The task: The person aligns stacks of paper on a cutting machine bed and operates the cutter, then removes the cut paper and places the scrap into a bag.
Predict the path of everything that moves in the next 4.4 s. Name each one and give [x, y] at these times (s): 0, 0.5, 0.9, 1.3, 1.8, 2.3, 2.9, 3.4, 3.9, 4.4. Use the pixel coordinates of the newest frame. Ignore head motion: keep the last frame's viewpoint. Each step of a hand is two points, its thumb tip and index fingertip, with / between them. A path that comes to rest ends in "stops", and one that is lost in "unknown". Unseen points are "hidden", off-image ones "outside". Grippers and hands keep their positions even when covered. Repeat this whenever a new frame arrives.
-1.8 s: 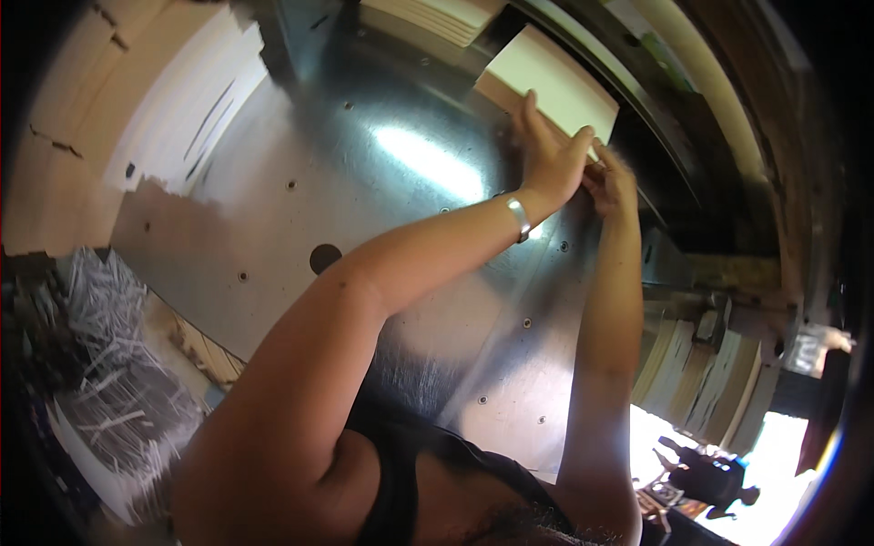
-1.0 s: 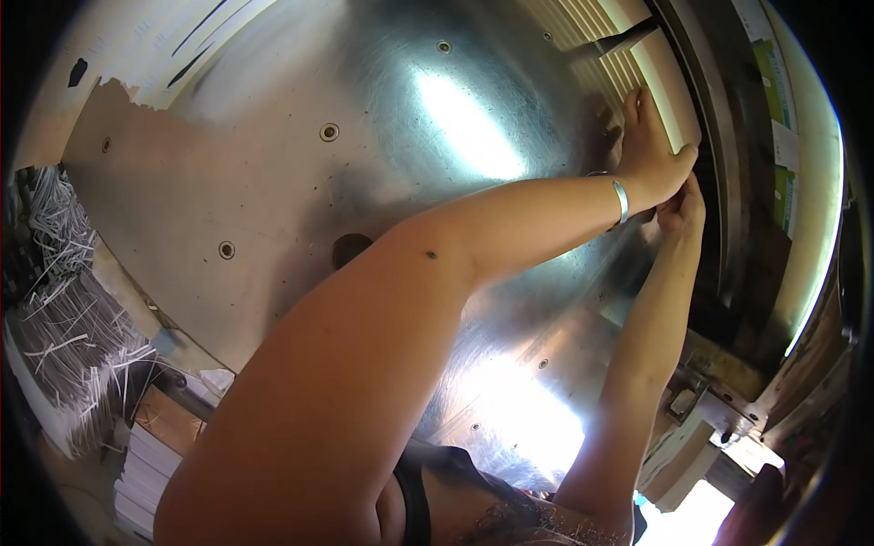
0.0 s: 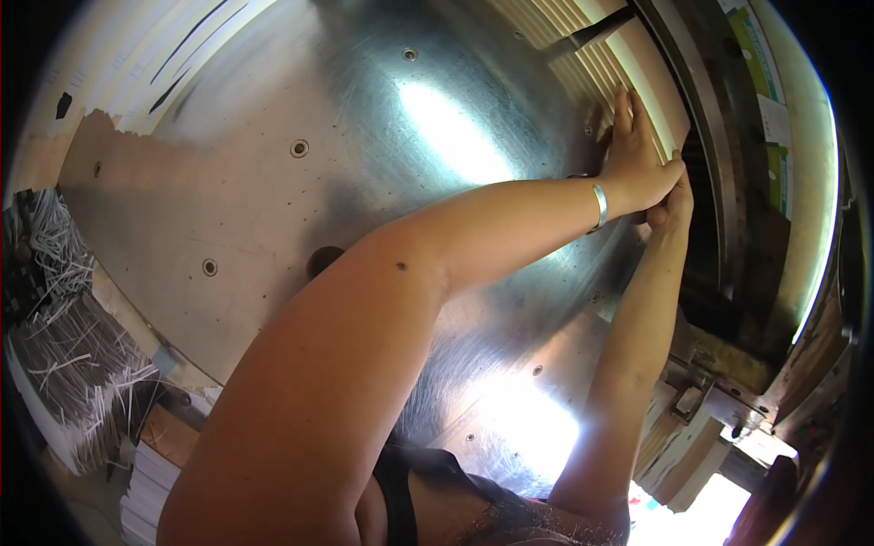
stack of cream paper booklets: [632, 76] [633, 74] [632, 79] [629, 80] [640, 91] [651, 100] [634, 93] [648, 112] [640, 120] [679, 176]
right hand: [673, 153]/[661, 149] [673, 152]/[659, 149] [671, 149]/[653, 143] [684, 163]/[662, 159] [631, 145]/[663, 148] [639, 147]/[665, 153] [534, 227]/[608, 204] [539, 231]/[607, 209] [541, 218]/[601, 202] [551, 211]/[598, 196]

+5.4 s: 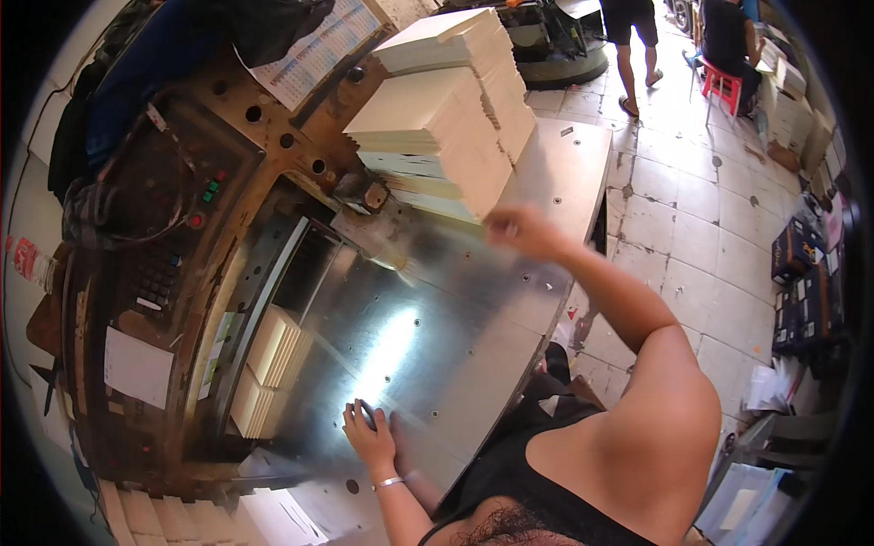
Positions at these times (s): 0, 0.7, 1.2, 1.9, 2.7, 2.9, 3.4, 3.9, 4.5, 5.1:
stack of cream paper booklets: [437, 37] [437, 37] [437, 37] [437, 37] [434, 41] [434, 40] [444, 42] [448, 44] [487, 275] [375, 428]
left hand: [378, 412]/[357, 402] [377, 414]/[357, 406] [370, 417]/[353, 410] [375, 416]/[355, 408] [377, 415]/[358, 408] [376, 414]/[357, 409] [379, 413]/[357, 407] [382, 412]/[360, 407] [434, 393]/[431, 382] [374, 463]/[315, 444]
right hand: [490, 239]/[488, 228] [544, 189]/[553, 166] [556, 315]/[551, 299] [610, 211]/[615, 205] [465, 53]/[479, 30] [468, 51]/[479, 25] [499, 51]/[493, 10] [487, 55]/[474, 16] [519, 298]/[526, 252] [432, 431]/[379, 389]

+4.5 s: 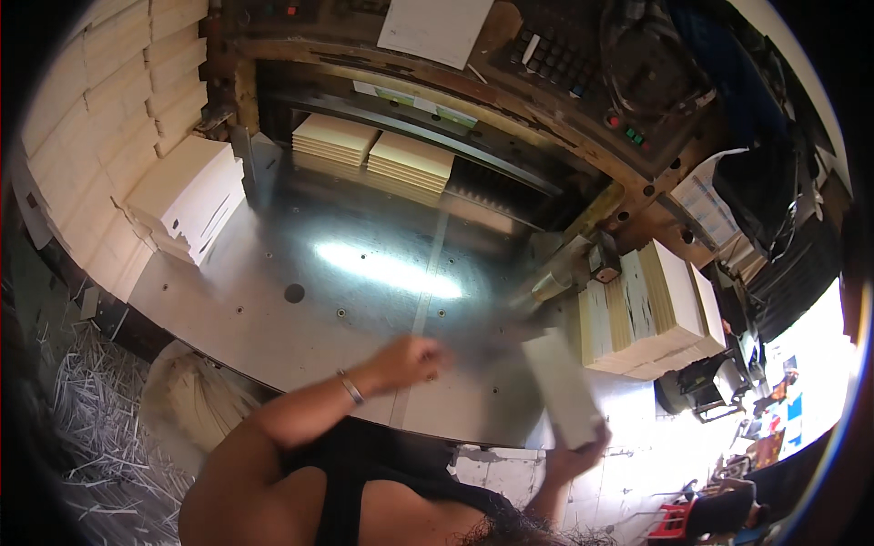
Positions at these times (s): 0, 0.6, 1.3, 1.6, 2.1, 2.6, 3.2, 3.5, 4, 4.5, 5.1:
stack of cream paper booklets: [563, 389] [409, 324] [389, 349] [397, 354] [398, 366] [386, 374] [403, 368] [553, 317] [396, 338] [392, 341] [407, 354]
left hand: [446, 367]/[445, 357] [385, 344]/[377, 261] [340, 370]/[328, 295] [357, 378]/[338, 301] [362, 395]/[343, 330] [348, 393]/[341, 352] [334, 375]/[319, 322] [347, 358]/[334, 322] [354, 355]/[337, 307] [356, 365]/[352, 335] [364, 371]/[355, 349]
right hand: [558, 423]/[595, 419] [429, 388]/[473, 332] [422, 385]/[437, 346] [428, 392]/[437, 360] [427, 398]/[440, 368] [434, 420]/[467, 393] [485, 410]/[491, 388] [621, 391]/[645, 370] [482, 346]/[470, 335] [419, 390]/[471, 342] [436, 390]/[451, 379]

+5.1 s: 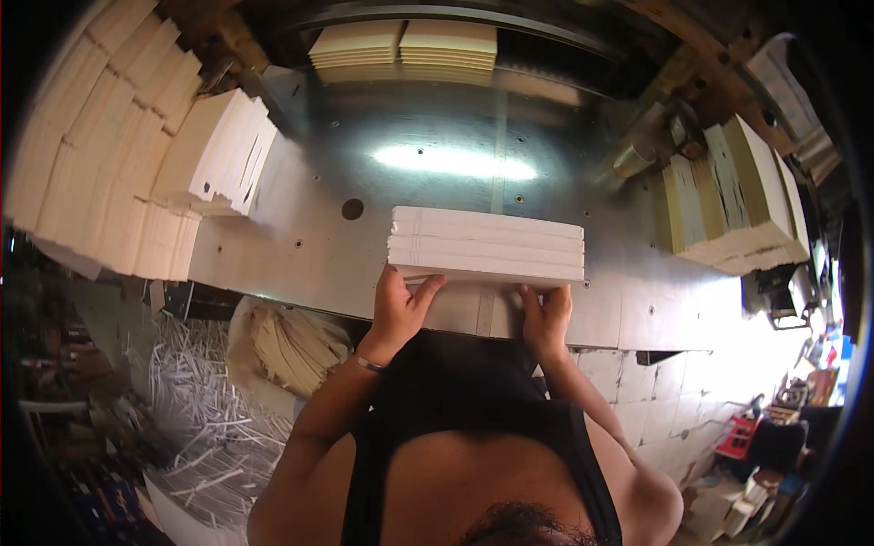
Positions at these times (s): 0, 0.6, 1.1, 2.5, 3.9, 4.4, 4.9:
stack of cream paper booklets: [486, 248] [498, 244] [495, 253] [496, 265] [478, 262] [504, 262] [500, 262]
left hand: [442, 276]/[428, 254] [450, 282]/[429, 222] [451, 293]/[435, 239] [450, 300]/[436, 244] [422, 280]/[416, 191] [494, 300]/[526, 228] [491, 294]/[511, 232]
right hand: [523, 285]/[537, 271] [519, 290]/[528, 265] [520, 295]/[528, 270] [512, 305]/[522, 276] [509, 301]/[524, 263] [493, 300]/[520, 257] [496, 298]/[521, 255]

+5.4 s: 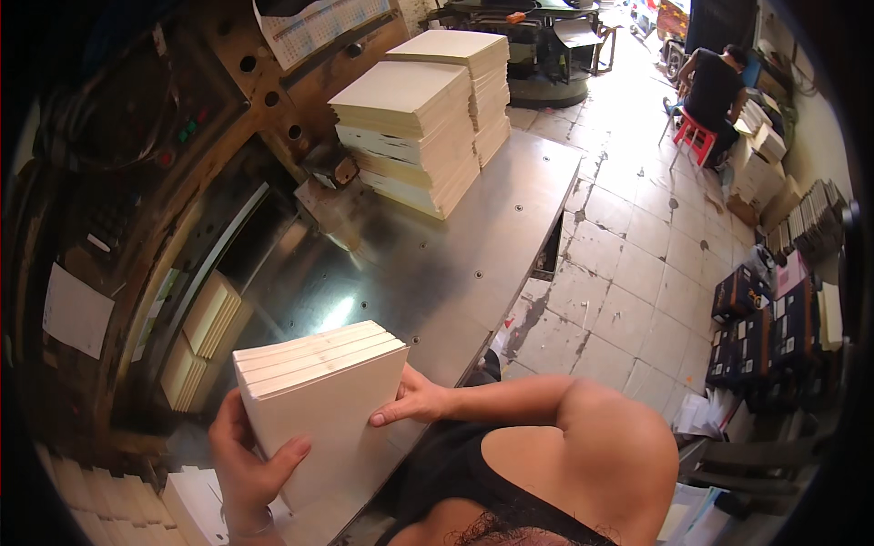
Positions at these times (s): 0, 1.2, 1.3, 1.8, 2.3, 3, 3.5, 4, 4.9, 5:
stack of cream paper booklets: [325, 409] [396, 392] [398, 389] [398, 385] [397, 380] [399, 379] [417, 376] stops
left hand: [307, 442]/[267, 388] [401, 414]/[386, 385] [399, 409]/[383, 380] [402, 413]/[388, 379] [399, 408]/[384, 374] [404, 405]/[390, 376] [406, 405]/[388, 379] [405, 405]/[391, 376] [398, 406]/[383, 383] [400, 404]/[386, 383]
right hand: [374, 421]/[339, 367] [415, 395]/[372, 367] [416, 394]/[375, 364] [415, 393]/[379, 360] [411, 389]/[377, 355] [427, 389]/[389, 351] [474, 383]/[463, 322] [468, 386]/[465, 344] stops

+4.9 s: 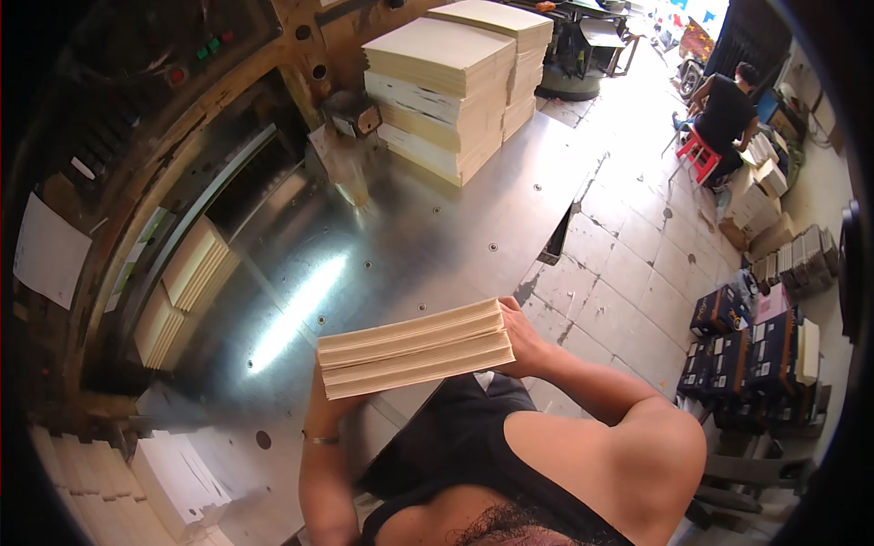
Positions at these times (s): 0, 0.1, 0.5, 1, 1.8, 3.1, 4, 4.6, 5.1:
stack of cream paper booklets: [415, 348] [418, 343] [420, 354] [406, 354] [402, 357] [406, 356] [403, 350] [443, 311] [490, 314]
left hand: [396, 375]/[382, 349] [398, 374]/[384, 349] [398, 379]/[384, 354] [398, 382]/[383, 350] [395, 381]/[382, 351] [400, 378]/[383, 349] [398, 381]/[379, 341] [386, 326]/[392, 301] [445, 296]/[449, 292]
right hand: [469, 366]/[466, 322] [466, 366]/[467, 318] [490, 362]/[476, 304] [431, 368]/[396, 324] [427, 372]/[395, 329] [429, 371]/[393, 325] [428, 368]/[396, 323] [473, 316]/[468, 276] [519, 313]/[515, 297]

